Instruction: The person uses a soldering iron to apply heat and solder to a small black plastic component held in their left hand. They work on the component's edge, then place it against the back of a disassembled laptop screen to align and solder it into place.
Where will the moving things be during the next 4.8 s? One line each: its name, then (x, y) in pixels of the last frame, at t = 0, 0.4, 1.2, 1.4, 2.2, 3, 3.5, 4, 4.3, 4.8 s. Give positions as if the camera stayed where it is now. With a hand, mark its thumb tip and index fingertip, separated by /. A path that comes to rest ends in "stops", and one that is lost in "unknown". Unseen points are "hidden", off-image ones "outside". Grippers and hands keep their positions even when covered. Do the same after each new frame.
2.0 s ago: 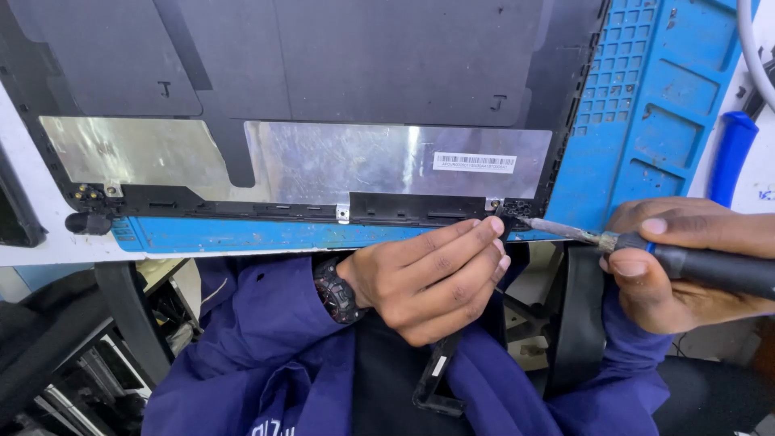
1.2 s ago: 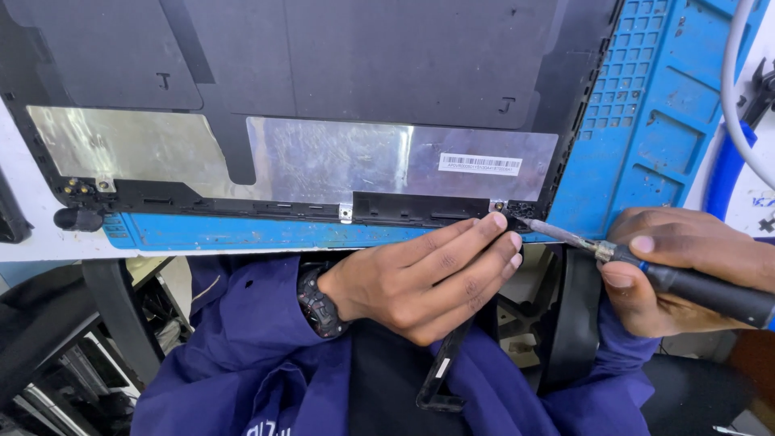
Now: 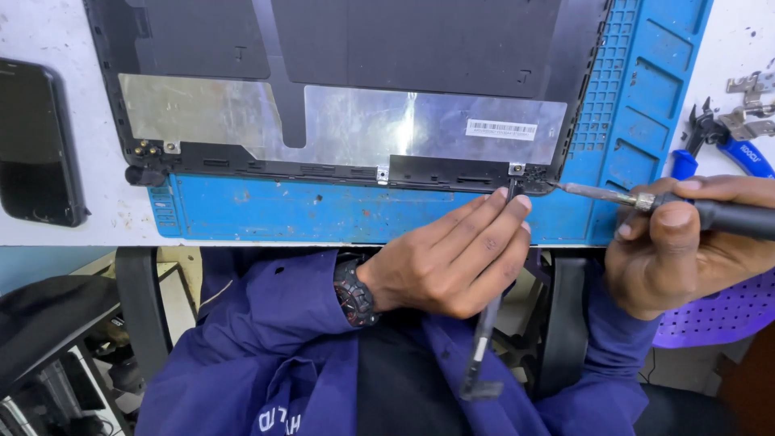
blue and black soldering iron: (714, 216) (697, 212) (678, 217) (677, 218) (684, 222) (674, 221) (672, 221) (671, 221) (670, 222) (680, 222)
L-shaped black plastic strip: (490, 315) (503, 291) (506, 286) stops
left hand: (525, 237)/(524, 230) (538, 228)/(540, 212) (537, 224)/(541, 209) stops
right hand: (675, 198)/(697, 200) (653, 195)/(679, 193) (625, 198)/(652, 193) (624, 195)/(648, 196) (638, 196)/(660, 201) (627, 197)/(648, 198) (624, 197)/(643, 200) (623, 195)/(642, 198) (619, 195)/(641, 198) (631, 200)/(655, 205)

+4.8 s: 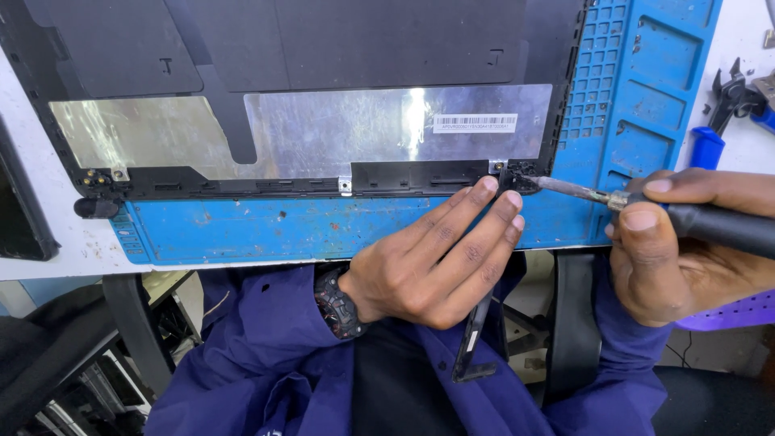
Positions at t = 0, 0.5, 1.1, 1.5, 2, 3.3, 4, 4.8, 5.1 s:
blue and black soldering iron: (699, 220) (691, 216) (693, 218) (696, 220) (688, 221) (684, 227) (706, 218) (713, 203) (704, 196)
L-shaped black plastic strip: (482, 308) (484, 307) (483, 308) (483, 307) (483, 308) (480, 310) (466, 327) (419, 252) (418, 251)
left hand: (519, 231)/(520, 219) (517, 233)/(519, 221) (520, 232)/(519, 221) (520, 232)/(519, 221) (520, 232)/(519, 221) (517, 234)/(515, 225) (510, 240)/(513, 232) (468, 233)/(463, 231) (465, 237)/(463, 231)
right hand: (637, 196)/(668, 199) (627, 187)/(653, 189) (630, 190)/(659, 191) (635, 193)/(664, 193) (627, 191)/(654, 195) (624, 198)/(652, 195) (649, 203)/(684, 192) (680, 223)/(688, 185) (671, 210)/(676, 174)

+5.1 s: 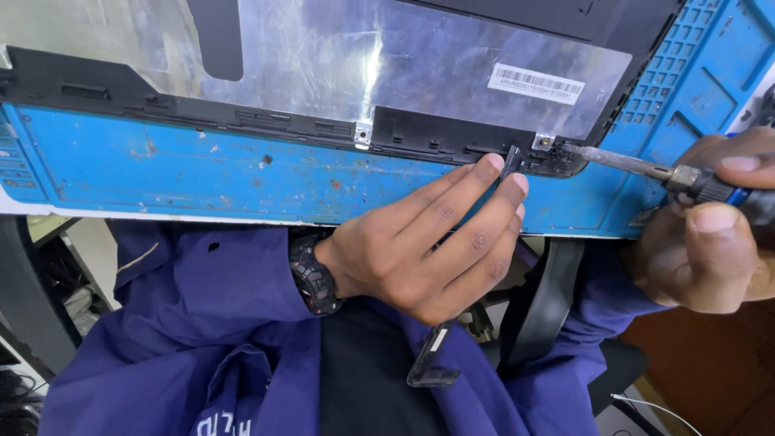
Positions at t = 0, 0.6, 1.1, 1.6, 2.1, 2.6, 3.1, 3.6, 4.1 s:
blue and black soldering iron: (745, 201) (740, 204) (741, 206) (746, 204) (753, 235) (764, 221) outside (751, 244) (738, 238)
right hand: (708, 211)/(717, 175) (704, 218)/(713, 182) (708, 220)/(715, 183) (703, 213)/(716, 184) (716, 237)/(721, 209) (719, 226)/(737, 202) (720, 198)/(747, 194) (712, 217)/(718, 211) (687, 208)/(705, 200)

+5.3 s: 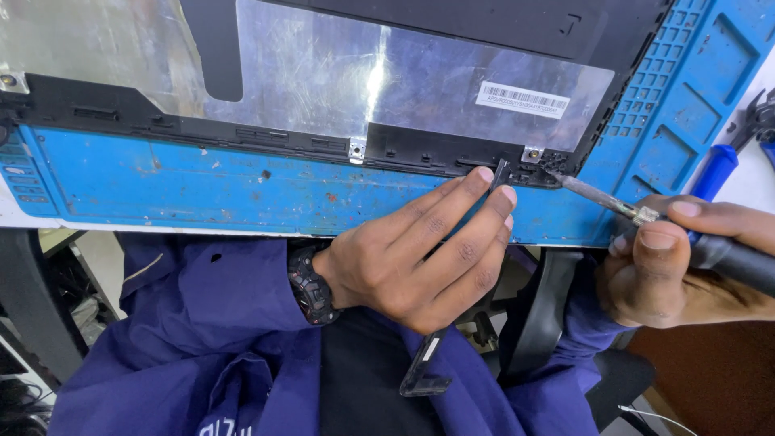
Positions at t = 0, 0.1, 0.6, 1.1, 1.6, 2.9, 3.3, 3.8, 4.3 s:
right hand: (668, 223)/(686, 220) (663, 232)/(687, 227) (663, 220)/(686, 221) (667, 228)/(687, 224) (660, 240)/(680, 231) (662, 233)/(684, 223) (662, 226)/(682, 221) (664, 226)/(683, 222) (671, 231)/(689, 227)

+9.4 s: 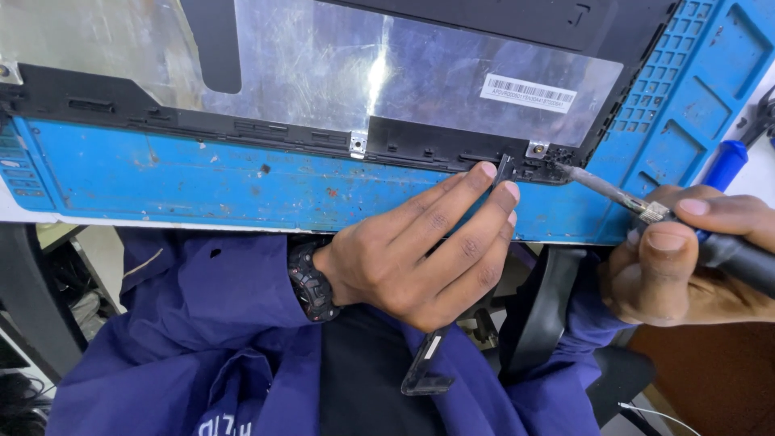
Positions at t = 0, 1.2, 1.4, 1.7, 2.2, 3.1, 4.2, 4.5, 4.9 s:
blue and black soldering iron: (721, 249) (758, 270) (771, 269) (774, 264) outside (547, 371) (573, 407) (594, 413) (581, 404)
L-shaped black plastic strip: (454, 231) (450, 243) (458, 236) (458, 240) (336, 200) (178, 129) stops
left hand: (521, 225)/(512, 218) (522, 235)/(509, 229) (536, 230)/(520, 226) (537, 229)/(525, 227) (279, 113)/(332, 47) (406, 337)/(397, 280) (383, 321)/(429, 339) (437, 329)/(438, 316) (430, 344)/(452, 322)
right hand: (674, 223)/(687, 224) (670, 227)/(706, 224) (676, 217)/(702, 213) (682, 220)/(724, 218) outside/(766, 195) (522, 413)/(541, 291) (525, 333)/(566, 303) (548, 350)/(586, 320) (531, 353)/(563, 298)

